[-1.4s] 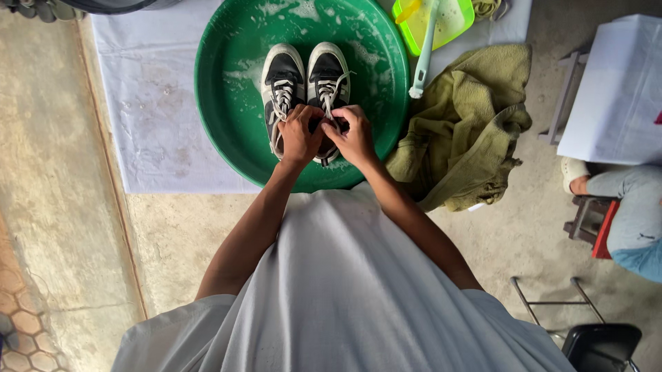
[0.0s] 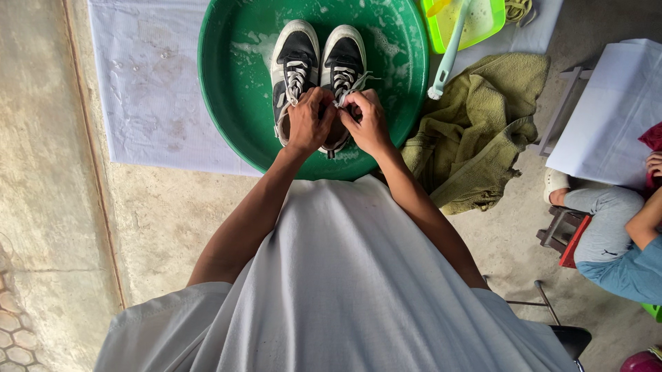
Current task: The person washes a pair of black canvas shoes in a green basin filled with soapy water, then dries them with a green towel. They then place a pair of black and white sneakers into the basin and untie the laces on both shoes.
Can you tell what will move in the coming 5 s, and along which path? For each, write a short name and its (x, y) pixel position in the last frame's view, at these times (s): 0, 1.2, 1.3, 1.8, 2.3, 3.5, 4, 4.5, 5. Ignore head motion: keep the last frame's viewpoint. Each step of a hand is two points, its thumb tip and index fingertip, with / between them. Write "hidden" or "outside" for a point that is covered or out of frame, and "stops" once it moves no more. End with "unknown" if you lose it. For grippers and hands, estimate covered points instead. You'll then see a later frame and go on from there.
left hand: (333, 106)/(329, 100) (340, 110)/(325, 101) (338, 110)/(325, 100) (333, 106)/(324, 94) (336, 107)/(326, 96) (333, 109)/(316, 79) (335, 109)/(328, 101) stops
right hand: (341, 112)/(345, 103) (347, 120)/(362, 90) (350, 121)/(368, 92) (360, 116)/(371, 106) (347, 109)/(348, 99) (344, 105)/(346, 101) (341, 109)/(341, 99) (341, 112)/(346, 99) (356, 91)/(361, 90)

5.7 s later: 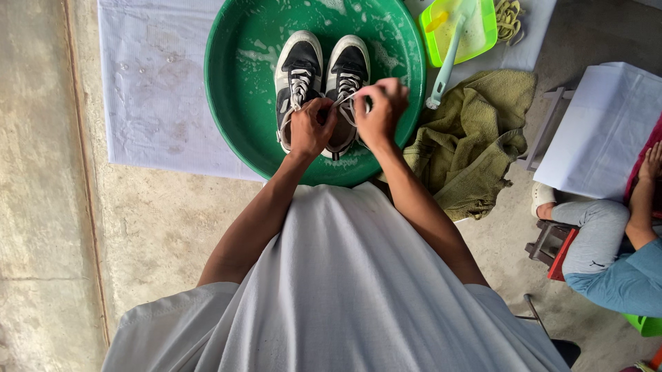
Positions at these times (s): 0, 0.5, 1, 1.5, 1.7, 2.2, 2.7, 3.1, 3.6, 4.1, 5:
left hand: (334, 111)/(331, 103) (333, 110)/(329, 102) (333, 109)/(330, 101) (333, 110)/(328, 103) (333, 112)/(327, 100) (333, 105)/(331, 101) (335, 94)/(330, 93) (335, 104)/(332, 99) (331, 93)/(326, 89) (332, 91)/(324, 86) (326, 91)/(323, 84)
right hand: (359, 97)/(362, 99) (347, 117)/(351, 108) (385, 62)/(389, 50) (363, 113)/(388, 94) (344, 119)/(359, 101) (353, 111)/(359, 109) (351, 112)/(359, 110) (349, 114)/(357, 109) (343, 115)/(352, 105) (337, 116)/(349, 103) (336, 118)/(347, 104)

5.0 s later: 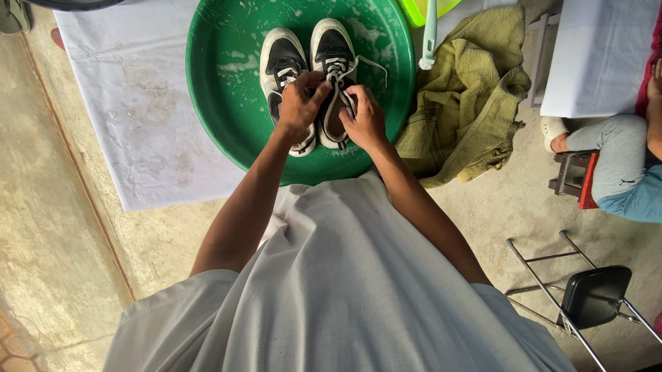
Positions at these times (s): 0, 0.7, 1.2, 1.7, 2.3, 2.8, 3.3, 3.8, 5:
left hand: (326, 84)/(321, 78) (329, 91)/(325, 84) (317, 74)/(317, 79) (328, 84)/(325, 86) (326, 83)/(324, 86) (330, 88)/(325, 88) (329, 89)/(323, 87) (290, 73)/(294, 79) (321, 101)/(316, 93)
right hand: (342, 108)/(349, 92) (342, 108)/(348, 91) (342, 108)/(348, 91) (343, 109)/(349, 91) (343, 108)/(350, 91) (345, 108)/(352, 92) (349, 100)/(352, 99) (342, 105)/(350, 98) (338, 79)/(344, 78)

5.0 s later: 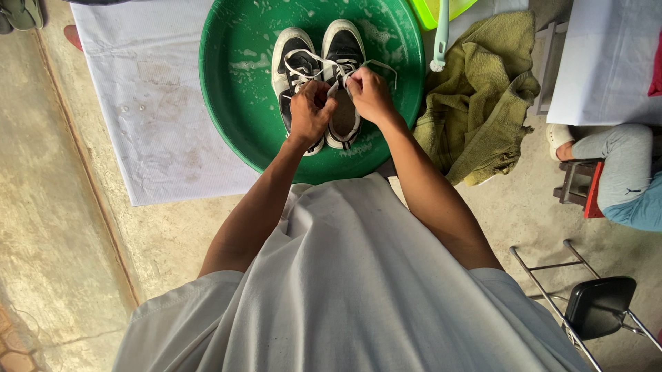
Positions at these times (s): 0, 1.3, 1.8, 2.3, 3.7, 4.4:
right hand: (349, 80)/(354, 79) (356, 86)/(359, 86) (357, 84)/(358, 88) (359, 86)/(359, 91) (375, 87)/(371, 90) (376, 87)/(376, 91)

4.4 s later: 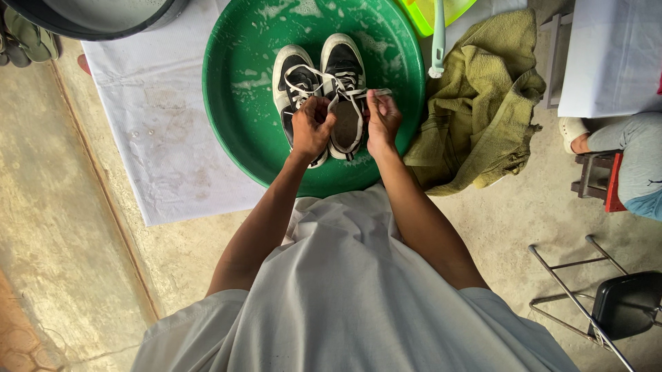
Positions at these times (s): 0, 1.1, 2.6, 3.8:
left hand: (331, 113)/(329, 108) (335, 116)/(331, 109) (336, 81)/(331, 82) (330, 85)/(324, 86)
right hand: (371, 95)/(371, 98) (376, 94)/(392, 80) (351, 113)/(359, 96) (355, 118)/(359, 98)

